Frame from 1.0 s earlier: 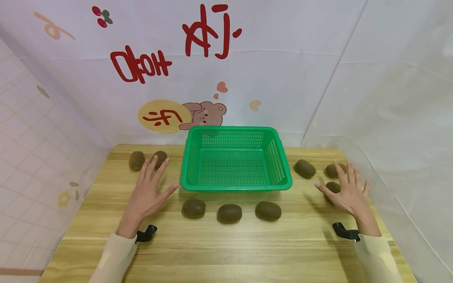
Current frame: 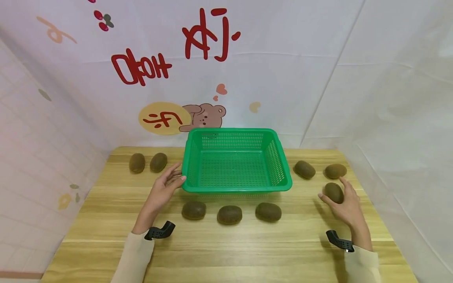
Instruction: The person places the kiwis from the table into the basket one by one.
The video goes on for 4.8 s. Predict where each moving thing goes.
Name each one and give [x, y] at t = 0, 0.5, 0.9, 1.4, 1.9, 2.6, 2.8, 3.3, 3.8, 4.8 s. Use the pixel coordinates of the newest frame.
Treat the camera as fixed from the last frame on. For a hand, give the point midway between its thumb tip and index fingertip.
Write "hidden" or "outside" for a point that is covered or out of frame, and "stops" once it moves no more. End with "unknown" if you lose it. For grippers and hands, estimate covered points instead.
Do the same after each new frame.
brown kiwi: [333, 193] [333, 192] [332, 192] [331, 189] [325, 185] [314, 179] [309, 177] [297, 170] [288, 164] [237, 179]
right hand: [334, 186] [334, 190] [333, 189] [331, 187] [325, 182] [314, 177] [309, 176] [297, 168] [288, 162] [274, 163]

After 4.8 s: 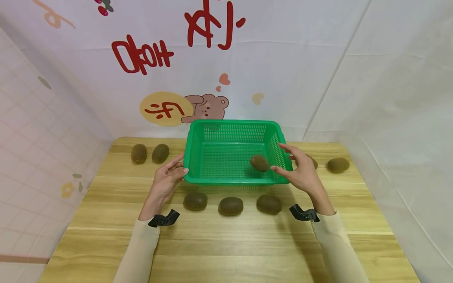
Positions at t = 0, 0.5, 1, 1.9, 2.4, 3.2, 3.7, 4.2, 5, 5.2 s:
brown kiwi: [313, 164] [313, 164] [313, 164] [313, 164] [308, 161] [310, 159] [313, 153] [308, 151] [289, 155] [286, 155]
right hand: [277, 156] [284, 154] [298, 150] [313, 153] [310, 160] [309, 157] [311, 153] [304, 149] [285, 152] [282, 153]

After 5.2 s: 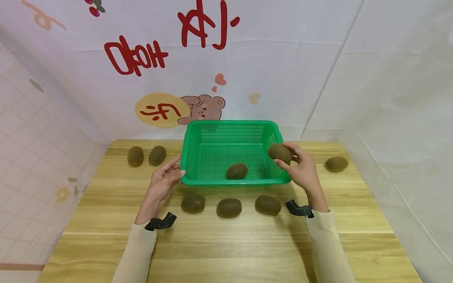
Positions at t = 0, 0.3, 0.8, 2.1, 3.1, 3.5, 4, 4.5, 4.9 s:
brown kiwi: [280, 154] [278, 155] [249, 159] stops
right hand: [280, 153] [277, 154] [277, 155] [310, 147] [335, 153] [339, 154] [340, 160] [338, 160] [335, 158]

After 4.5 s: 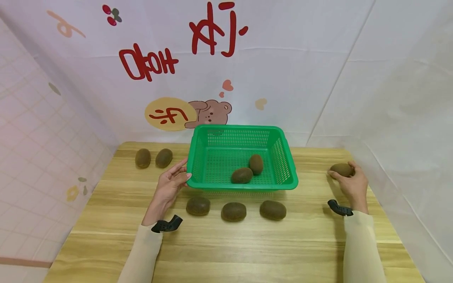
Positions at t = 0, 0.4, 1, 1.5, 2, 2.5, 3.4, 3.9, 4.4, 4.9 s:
brown kiwi: [341, 171] [338, 168] [331, 162] [326, 159] [318, 157] [310, 155] [287, 161] [260, 170] stops
right hand: [344, 166] [340, 164] [333, 158] [327, 156] [319, 154] [310, 153] [288, 159] [289, 158] [292, 159] [299, 168]

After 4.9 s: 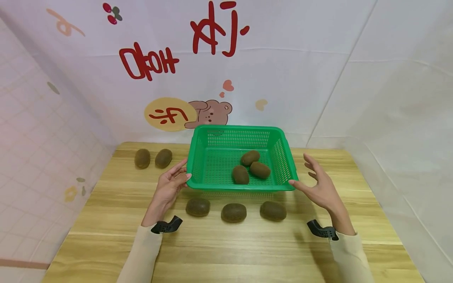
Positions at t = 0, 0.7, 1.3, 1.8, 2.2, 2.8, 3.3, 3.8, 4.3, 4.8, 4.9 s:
brown kiwi: [273, 211] [273, 211] [273, 211] [273, 211] [273, 211] [273, 210] [273, 208] [276, 203] [277, 185] [278, 166] [278, 162]
right hand: [299, 169] [291, 189] [281, 204] [274, 211] [273, 212] [273, 211] [274, 209] [277, 204] [279, 187] [280, 166] [281, 162]

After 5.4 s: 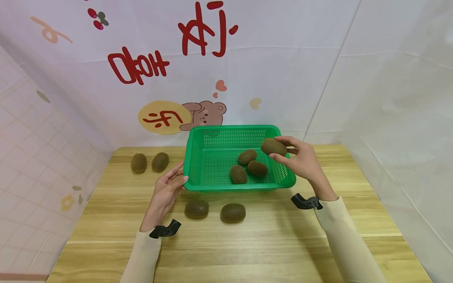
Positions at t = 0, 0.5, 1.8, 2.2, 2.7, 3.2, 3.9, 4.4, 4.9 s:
brown kiwi: [273, 148] [273, 145] [263, 152] stops
right hand: [274, 148] [274, 144] [271, 158] [267, 168] [263, 183] [259, 197] [250, 212] [243, 211] [238, 211]

